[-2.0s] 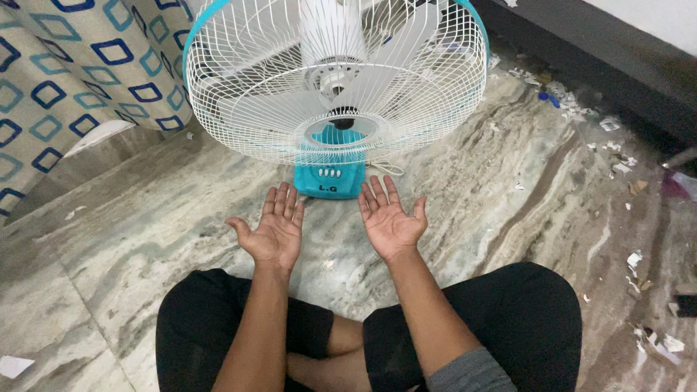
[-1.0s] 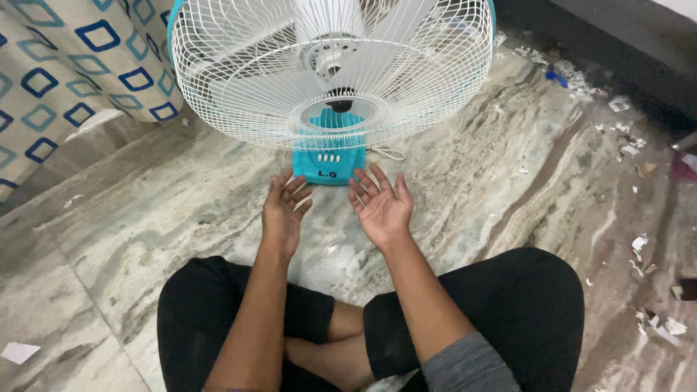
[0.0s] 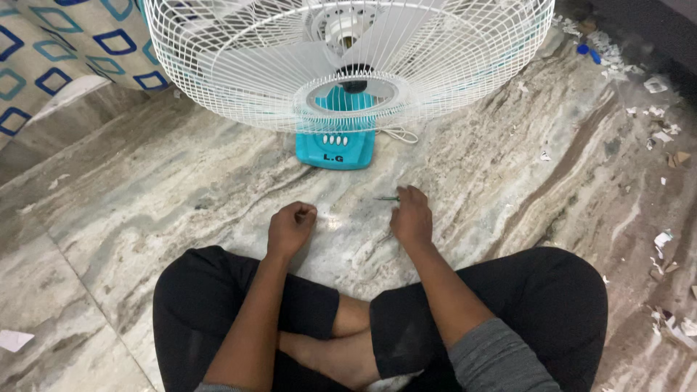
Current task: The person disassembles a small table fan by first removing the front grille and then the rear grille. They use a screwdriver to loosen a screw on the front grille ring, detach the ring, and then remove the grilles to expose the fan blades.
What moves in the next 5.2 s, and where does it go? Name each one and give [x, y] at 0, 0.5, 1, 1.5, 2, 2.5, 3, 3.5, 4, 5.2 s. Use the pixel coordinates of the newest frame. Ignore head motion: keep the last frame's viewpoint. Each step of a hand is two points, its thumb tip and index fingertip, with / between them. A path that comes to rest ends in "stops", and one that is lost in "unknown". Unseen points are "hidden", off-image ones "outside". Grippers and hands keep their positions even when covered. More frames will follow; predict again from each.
teal and white table fan: [352, 70] [352, 70] [352, 70] [360, 74] [358, 76] [345, 62] [348, 65] [350, 73] [344, 72] [331, 97]
green screwdriver: [396, 198] [386, 187] [456, 138] [496, 130] [525, 89] [539, 62] [559, 21] [584, 9] [567, 36] [573, 38]
left hand: [314, 212]/[312, 211] [302, 183]/[302, 186] [273, 132]/[205, 105] [271, 117]/[210, 85] [256, 101]/[175, 42] [217, 72]/outside [260, 57]/outside [251, 30]/outside [243, 85]/outside [257, 136]/[238, 116]
right hand: [395, 209]/[399, 186] [389, 180]/[390, 166] [446, 130]/[462, 127] [502, 115]/[518, 93] [489, 76]/[536, 34] [479, 62]/outside [465, 50]/outside [481, 20]/outside [459, 62]/outside [465, 111]/[528, 1]

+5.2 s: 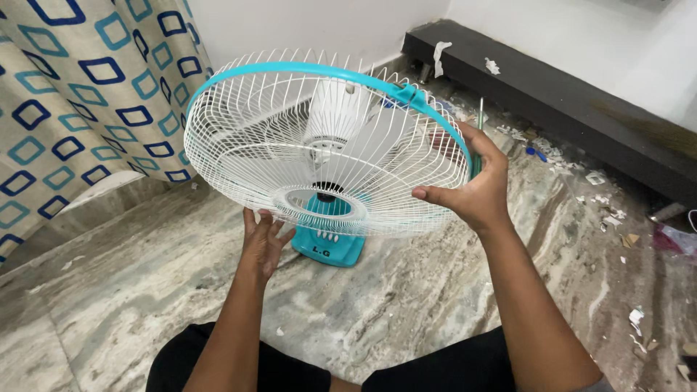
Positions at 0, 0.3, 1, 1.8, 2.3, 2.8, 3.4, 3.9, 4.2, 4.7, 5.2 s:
teal and white table fan: [327, 183] [317, 176] [307, 169] [324, 207] [317, 209] [316, 207] [309, 212] [316, 216] [313, 217] [322, 214] [327, 207]
left hand: [269, 212]/[254, 198] [269, 207]/[243, 191] [236, 165]/[195, 133] [269, 186]/[238, 152] [262, 186]/[228, 161] [250, 220]/[216, 204] [232, 249]/[209, 251] [280, 295]/[263, 287] [269, 292]/[260, 285] [295, 282]/[231, 268] [424, 229]/[421, 190]
right hand: [416, 192]/[447, 127] [410, 186]/[452, 126] [429, 190]/[438, 180] [409, 245]/[394, 248] [400, 248]/[391, 255] [389, 252]/[387, 259] [382, 262]/[372, 265] [395, 265]/[389, 265] [412, 256]/[407, 256] [416, 248]/[410, 246] [416, 242]/[411, 241]

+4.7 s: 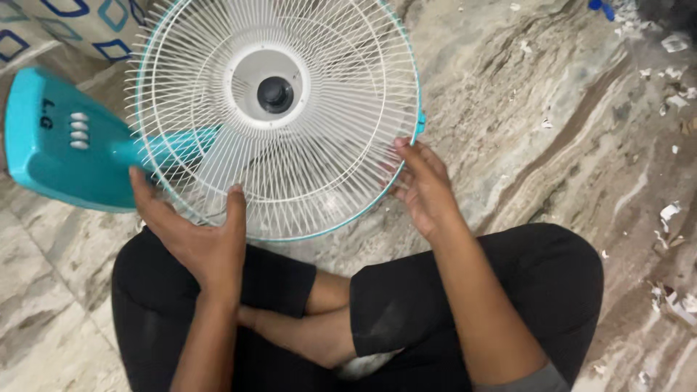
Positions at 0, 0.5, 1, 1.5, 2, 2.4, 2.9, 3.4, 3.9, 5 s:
teal and white table fan: [274, 95] [279, 84] [280, 83] [277, 87] [270, 92] [265, 83] [270, 78] [263, 100] [248, 92] [250, 100]
green screwdriver: hidden hidden [415, 138] [412, 136] [421, 137] [428, 138] [436, 139] [422, 163] [410, 169] [388, 186]
left hand: [240, 187]/[137, 173] [414, 118]/[416, 55] [424, 126]/[417, 91] [423, 116]/[415, 95] [408, 128]/[411, 83] [410, 114]/[403, 100] [414, 129]/[407, 94] [399, 156]/[402, 121] [377, 161]/[387, 119] [384, 157]/[390, 123]
right hand: [401, 143]/[395, 140] [402, 135]/[397, 133] [404, 133]/[396, 135] [399, 134]/[396, 133] [393, 139]/[393, 137] [413, 153]/[409, 135] [435, 149]/[427, 135] [417, 164]/[413, 152] [404, 179]/[403, 171] [386, 196]/[382, 193]

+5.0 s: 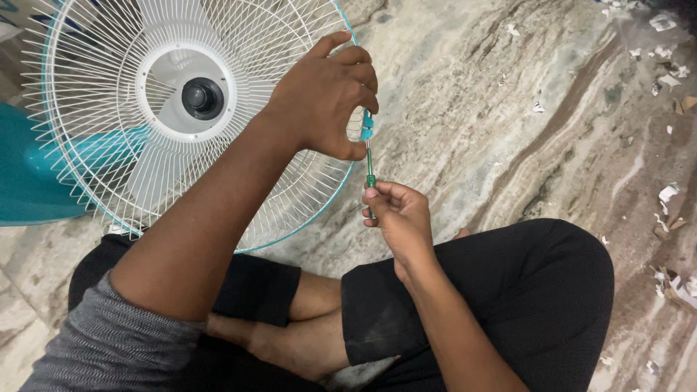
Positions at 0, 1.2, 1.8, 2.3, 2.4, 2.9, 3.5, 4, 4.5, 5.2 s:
teal and white table fan: [202, 99] [188, 80] [179, 73] [186, 68] [189, 61] [185, 48] [182, 36] [191, 82] [183, 92] [182, 99]
green screwdriver: [370, 183] [367, 156] [363, 153] [394, 145] [401, 144] [407, 148] [401, 149] [409, 148] [392, 171] [337, 179]
left hand: [360, 152]/[365, 114] [311, 138]/[283, 45] [294, 189]/[307, 98] [327, 141]/[359, 65] [340, 129]/[358, 72] [316, 142]/[345, 38] [265, 99]/outside [239, 156]/[297, 93] [294, 161]/[311, 130] [292, 166]/[309, 174]
right hand: [368, 194]/[364, 191] [345, 139]/[336, 153] [367, 150]/[348, 165] [390, 156]/[395, 136] [394, 150]/[405, 137] [404, 149]/[408, 141] [398, 146]/[403, 140] [410, 145]/[414, 140] [378, 168]/[397, 157] [315, 176]/[338, 165]

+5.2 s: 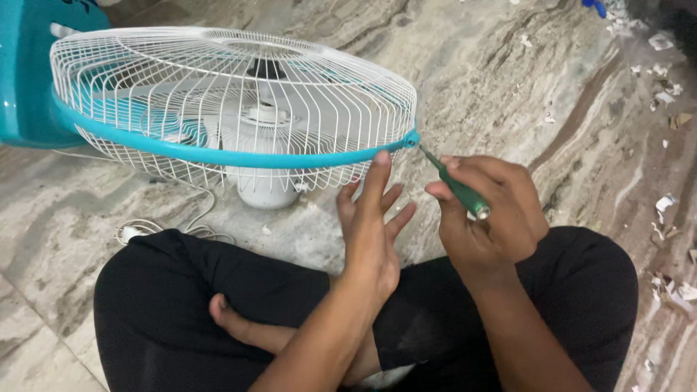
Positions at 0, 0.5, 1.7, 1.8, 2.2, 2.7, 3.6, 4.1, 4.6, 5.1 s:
teal and white table fan: [264, 87] [279, 85] [301, 76] [297, 76] [293, 77] [279, 72] [278, 70] stops
green screwdriver: [451, 180] [466, 162] [486, 150] [498, 147] [503, 147] [451, 179] [416, 170] [409, 173] [406, 177] [431, 167]
left hand: [379, 163]/[373, 172] [369, 163]/[405, 144] [367, 164]/[376, 127] [365, 164]/[376, 128] [367, 167]/[383, 130] [354, 171]/[382, 131] [379, 161]/[373, 144] [370, 141]/[321, 124] [371, 145]/[318, 124] [369, 145]/[315, 125]
right hand: [424, 175]/[454, 166] [437, 156]/[464, 146] [460, 151]/[488, 137] [474, 148]/[502, 132] [480, 147]/[505, 134] [423, 180]/[449, 165] [413, 166]/[418, 149] [407, 170]/[403, 154] [413, 170]/[400, 160] [417, 168]/[416, 157]

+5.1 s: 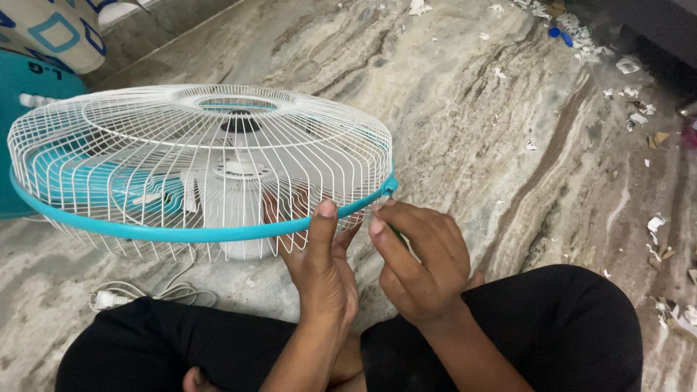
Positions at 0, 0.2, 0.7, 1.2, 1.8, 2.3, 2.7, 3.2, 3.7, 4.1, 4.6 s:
green screwdriver: [394, 230] [384, 232] [370, 245] [389, 211] [374, 231] [384, 219] [384, 225] stops
left hand: [331, 210]/[282, 185] [333, 205]/[282, 186] [331, 211]/[289, 187] [333, 210]/[287, 186] [333, 211]/[297, 187] [333, 212]/[292, 185] [331, 212]/[287, 185] [333, 207]/[284, 185] [333, 209]/[288, 185] stops
right hand: [382, 229]/[377, 223] [357, 243]/[370, 238] [363, 248]/[359, 238] [379, 243]/[377, 244] [361, 251]/[354, 239] [375, 260]/[358, 233] [368, 253]/[362, 247] [356, 254]/[363, 249] [355, 257]/[361, 250] [357, 255]/[357, 248] [364, 249]/[360, 245]

